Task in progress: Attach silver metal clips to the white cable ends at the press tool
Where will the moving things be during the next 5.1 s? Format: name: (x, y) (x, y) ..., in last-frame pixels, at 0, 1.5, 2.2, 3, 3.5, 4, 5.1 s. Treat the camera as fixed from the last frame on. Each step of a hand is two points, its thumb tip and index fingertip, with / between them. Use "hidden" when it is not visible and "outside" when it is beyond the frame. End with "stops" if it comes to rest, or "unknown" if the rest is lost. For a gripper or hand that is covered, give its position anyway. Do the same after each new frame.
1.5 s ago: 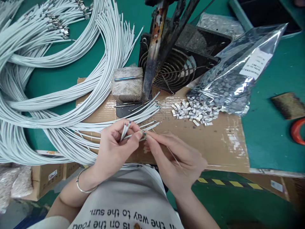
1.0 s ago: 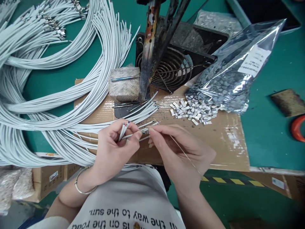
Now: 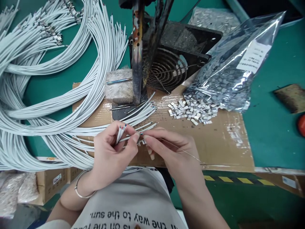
bunch of white cables: (120, 134) (123, 137) (122, 132) (115, 116) (114, 112) (113, 112) (111, 112)
thin solder wire: (181, 150) (190, 153) (184, 157) (179, 142) (178, 134) (178, 135) (178, 139)
small silver metal clip: (141, 136) (145, 137) (146, 132) (138, 112) (137, 109) stops
left hand: (135, 135)/(134, 139) (139, 137)/(137, 142) (138, 133)/(137, 136) (133, 116)/(131, 116) (132, 111)/(131, 113) (132, 110)/(132, 113) (129, 110)/(130, 113)
right hand: (143, 137)/(142, 135) (150, 133)/(149, 138) (157, 129)/(147, 126) (150, 124)/(156, 129) (153, 115)/(156, 122) (153, 115)/(156, 121) (149, 119)/(154, 124)

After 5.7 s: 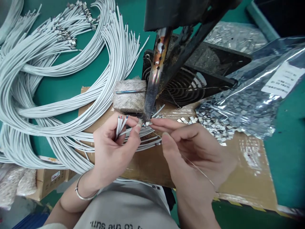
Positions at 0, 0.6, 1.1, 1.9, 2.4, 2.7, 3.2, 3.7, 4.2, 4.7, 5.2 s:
right hand: (157, 135)/(165, 143) (161, 133)/(165, 143) (158, 134)/(164, 144) (159, 133)/(164, 143) (157, 133)/(163, 142) (158, 132)/(163, 142) (158, 130)/(163, 141) (159, 130)/(162, 142) (158, 132)/(162, 142) (155, 134)/(160, 142) (154, 135)/(158, 143)

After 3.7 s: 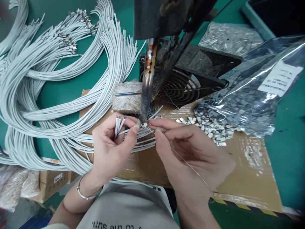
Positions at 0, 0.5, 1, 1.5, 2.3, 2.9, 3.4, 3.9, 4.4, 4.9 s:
right hand: (156, 130)/(158, 142) (156, 132)/(159, 142) (153, 135)/(158, 142) (152, 136)/(155, 143) (156, 131)/(156, 142) (153, 136)/(158, 146) stops

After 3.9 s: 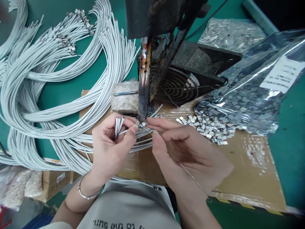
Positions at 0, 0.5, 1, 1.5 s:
bunch of white cables: (118, 125) (118, 125) (119, 125) (125, 141)
thin solder wire: (182, 165) (181, 164) (180, 163) (192, 167)
small silver metal clip: (143, 124) (143, 124) (143, 124) (149, 143)
left hand: (136, 125)/(137, 129) (136, 124)/(136, 130) (137, 125)/(137, 130) (140, 141)/(139, 148)
right hand: (151, 136)/(156, 144) (151, 135)/(153, 140) (151, 136)/(153, 142) (205, 134)/(209, 146)

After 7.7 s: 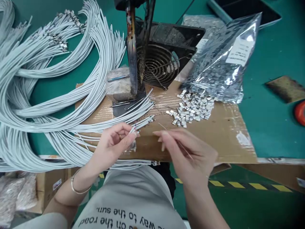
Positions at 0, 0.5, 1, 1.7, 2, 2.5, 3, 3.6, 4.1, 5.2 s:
bunch of white cables: (131, 132) (125, 142) (125, 145) (123, 144) (124, 144) (124, 146) (123, 144) (129, 145) (123, 138) (121, 129)
thin solder wire: (181, 145) (167, 149) (179, 143) (166, 152) (168, 154) (168, 155) (171, 156) (173, 154) (165, 162) (204, 147)
small silver metal clip: (159, 134) (137, 140) (140, 141) (138, 141) (139, 144) (141, 152) (140, 145) (141, 141) (136, 135) (139, 130)
left hand: (139, 132)/(136, 137) (138, 148)/(130, 148) (136, 143)/(132, 153) (136, 142)/(129, 152) (136, 145)/(129, 154) (139, 151)/(132, 156) (136, 146)/(130, 154) (137, 144)/(134, 152) (135, 134)/(130, 140) (135, 129)/(130, 134)
right hand: (165, 134)/(155, 135) (136, 140)/(135, 137) (153, 134)/(153, 139) (140, 142)/(138, 142) (140, 145)/(139, 145) (142, 151)/(142, 152) (141, 147)/(141, 152) (142, 142)/(142, 149) (138, 139)/(134, 138) (150, 126)/(148, 135)

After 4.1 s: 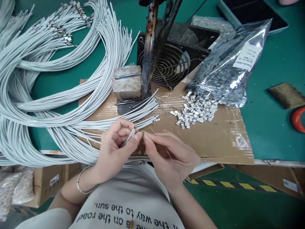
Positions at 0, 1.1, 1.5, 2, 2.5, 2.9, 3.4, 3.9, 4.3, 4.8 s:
bunch of white cables: (130, 135) (127, 127) (123, 120) (123, 120) (124, 119) (123, 120) (126, 121) (147, 153) (132, 130) (130, 135)
thin solder wire: (173, 160) (209, 147) (220, 143) (215, 147) (210, 139) (187, 137) (202, 155) (227, 146) (214, 153) (177, 150)
small silver metal clip: hidden hidden (173, 112) (173, 117) (175, 116) (154, 118) (170, 118) (173, 119) (173, 121) (147, 132)
left hand: (142, 132)/(137, 138) (141, 127)/(136, 132) (137, 120)/(134, 127) (137, 121)/(132, 127) (137, 121)/(132, 128) (138, 121)/(134, 127) (136, 119)/(134, 126) (148, 150)/(153, 153) (142, 129)/(135, 136) (143, 132)/(138, 138)
right hand: (144, 137)/(142, 136) (157, 125)/(154, 133) (174, 112)/(174, 113) (177, 115)/(177, 116) (176, 117)/(179, 117) (156, 118)/(157, 117) (177, 119)/(171, 119) (186, 120)/(187, 121) (176, 123)/(175, 125) (150, 136)/(148, 134)

